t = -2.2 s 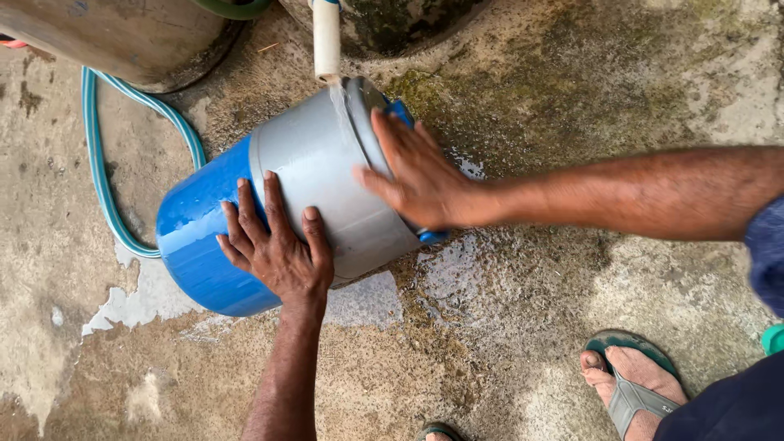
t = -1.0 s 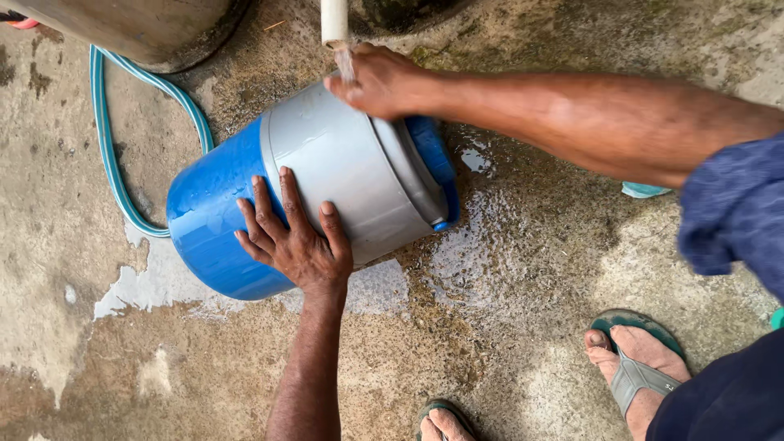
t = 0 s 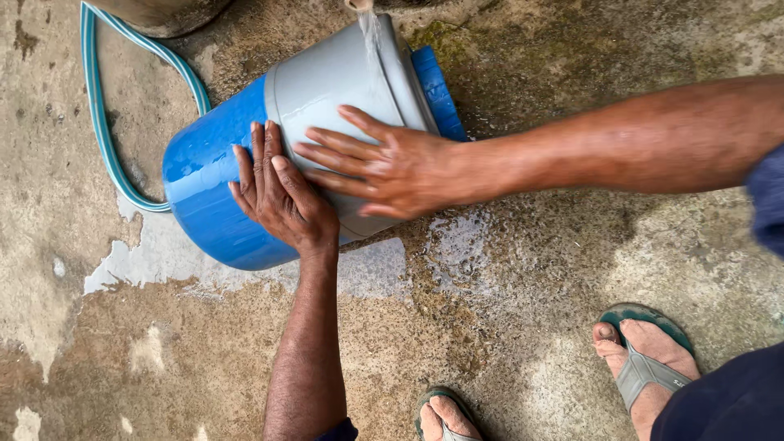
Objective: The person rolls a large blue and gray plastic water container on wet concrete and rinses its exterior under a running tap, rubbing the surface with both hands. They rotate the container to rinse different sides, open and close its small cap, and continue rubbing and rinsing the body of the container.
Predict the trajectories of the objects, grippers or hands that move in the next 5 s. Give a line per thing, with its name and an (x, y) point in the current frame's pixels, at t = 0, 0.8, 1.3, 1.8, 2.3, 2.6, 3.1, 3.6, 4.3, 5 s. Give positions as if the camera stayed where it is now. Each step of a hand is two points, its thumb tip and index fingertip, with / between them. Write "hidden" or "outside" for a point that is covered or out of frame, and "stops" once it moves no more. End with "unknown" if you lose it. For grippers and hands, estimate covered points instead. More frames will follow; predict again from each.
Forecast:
blue and gray plastic water container: (306, 153) (317, 171) (322, 176) (332, 188) (329, 194) (327, 187) (334, 194) (325, 181) stops
left hand: (280, 159)/(270, 122) (320, 186)/(279, 155) (301, 137)/(280, 120) (341, 178)/(292, 133) (314, 180)/(292, 139) (247, 170)/(243, 126) (334, 205)/(305, 163) (282, 166)/(288, 126) (288, 150)/(298, 118) (326, 140)/(294, 114)
right hand: (358, 216)/(307, 173) (341, 26)/(352, 51) (361, 127)/(381, 55) (377, 176)/(374, 88) (322, 149)/(324, 135) (381, 266)/(316, 240) (338, 77)/(346, 81) (390, 261)/(334, 231) (398, 210)/(340, 160) (328, 41)/(344, 32)

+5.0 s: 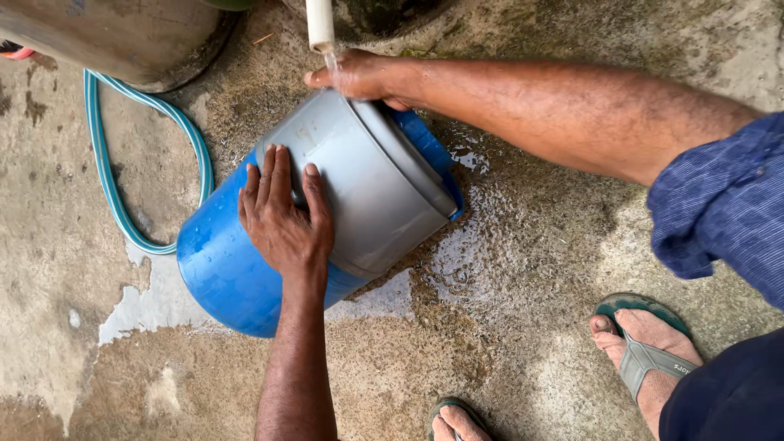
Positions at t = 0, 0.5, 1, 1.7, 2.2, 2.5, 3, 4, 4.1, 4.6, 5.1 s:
blue and gray plastic water container: (318, 211) (323, 221) (327, 224) (327, 228) (341, 241) (343, 248) (345, 251) (301, 197) (298, 188) (296, 185) (302, 170)
left hand: (310, 170)/(280, 149) (335, 201)/(284, 173) (352, 225)/(298, 193) (310, 224)/(294, 207) (285, 232)/(251, 217) (430, 295)/(355, 210) (443, 315)/(372, 223) (407, 261)/(368, 211) (402, 255)/(371, 208) (384, 241)/(404, 219) (387, 235)/(413, 216)
right hand: (307, 80)/(321, 70) (351, 183)/(351, 105) (365, 197)/(369, 115) (343, 130)/(370, 90) (383, 115)/(392, 100) (391, 105)/(405, 115) (432, 147)/(439, 166) (405, 132)/(395, 92) (408, 132)/(398, 86) (419, 147)/(394, 86) (427, 142)/(406, 71)

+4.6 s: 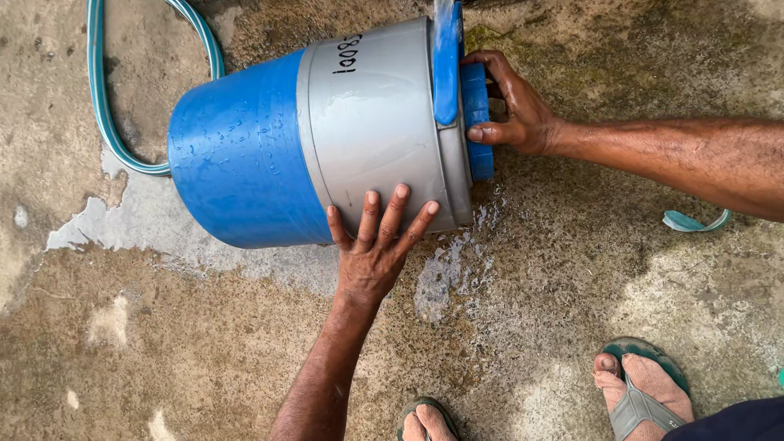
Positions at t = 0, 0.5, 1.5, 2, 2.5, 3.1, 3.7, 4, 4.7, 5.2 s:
blue and gray plastic water container: (328, 137) (338, 123) (342, 146) (340, 140) (337, 146) (344, 137) (344, 149) (334, 137) stops
left hand: (402, 223)/(436, 206) (404, 218)/(443, 205) (462, 129)/(446, 63) (448, 92)/(413, 48) (457, 90)/(419, 39) (428, 78)/(417, 35) (402, 63)/(374, 25) (372, 43)/(355, 7) (381, 21)/outside (418, 51)/(386, 3)
right hand: (475, 134)/(464, 60) (486, 131)/(483, 47) (475, 91)/(441, 42) (571, 143)/(569, 126) (524, 133)/(513, 107) (427, 18)/(419, 11) (414, 86)/(400, 38) (403, 93)/(392, 42) (414, 57)/(408, 3) (437, 80)/(452, 23)

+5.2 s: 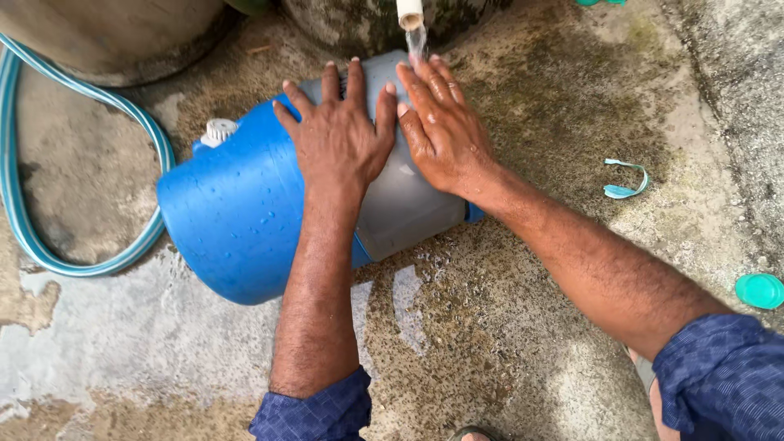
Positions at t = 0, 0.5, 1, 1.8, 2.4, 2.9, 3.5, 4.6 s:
blue and gray plastic water container: (318, 175) (330, 190) (336, 193) (323, 189) (323, 196) (336, 203) (341, 204) (348, 211)
left hand: (386, 89)/(347, 58) (418, 139)/(376, 89) (437, 157)/(398, 98) (391, 115)/(362, 79) (382, 97)/(356, 67) (415, 135)/(377, 92) (422, 133)/(396, 88) (250, 170)/(176, 159)
right hand: (405, 111)/(407, 66) (383, 63)/(379, 66) (381, 64)/(375, 75) (413, 122)/(408, 77) (415, 139)/(404, 100) (381, 66)/(375, 72) (368, 60)/(359, 81) (436, 96)/(439, 80)

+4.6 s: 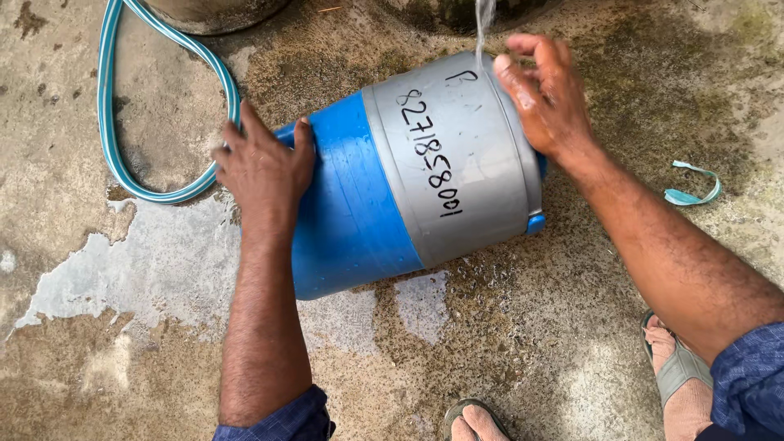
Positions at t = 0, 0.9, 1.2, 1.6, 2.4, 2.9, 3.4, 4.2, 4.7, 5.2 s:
blue and gray plastic water container: (390, 175) (381, 178) (360, 147) (356, 150) (354, 143) (353, 147) (350, 133) stops
left hand: (305, 123)/(243, 104) (243, 159)/(218, 164) (209, 151)/(195, 163) (224, 134)/(172, 136) (432, 72)/(426, 41) (418, 40)/(409, 36) (396, 33)/(391, 33) (394, 21)/(386, 33) (400, 26)/(395, 34) unknown
right hand: (495, 68)/(502, 53) (509, 102)/(484, 109) (496, 120)/(484, 65) (499, 144)/(482, 78) (442, 62)/(448, 30) (429, 78)/(428, 49) (434, 182)/(417, 149) (437, 218)/(409, 195) (419, 57)/(412, 31) (463, 219)/(424, 219)

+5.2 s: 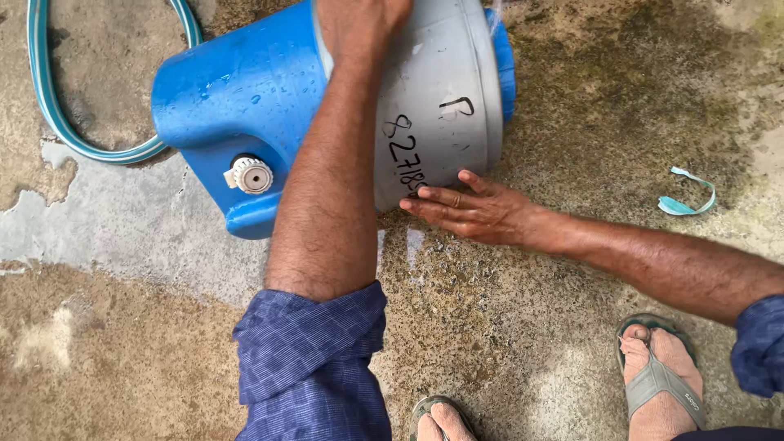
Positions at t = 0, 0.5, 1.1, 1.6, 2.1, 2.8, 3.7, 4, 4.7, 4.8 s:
blue and gray plastic water container: (331, 104) (334, 108) (341, 119) (348, 158) (352, 155) (342, 114) (345, 132) (343, 133) (349, 136) (350, 135)
right hand: (448, 208)/(408, 207) (424, 19)/outside (475, 127)/(496, 51) (515, 73)/(475, 82) (501, 84)/(462, 102) (501, 81)/(483, 18) (498, 39)/outside (534, 43)/(517, 0) (532, 94)/(519, 54) (495, 87)/(476, 30)

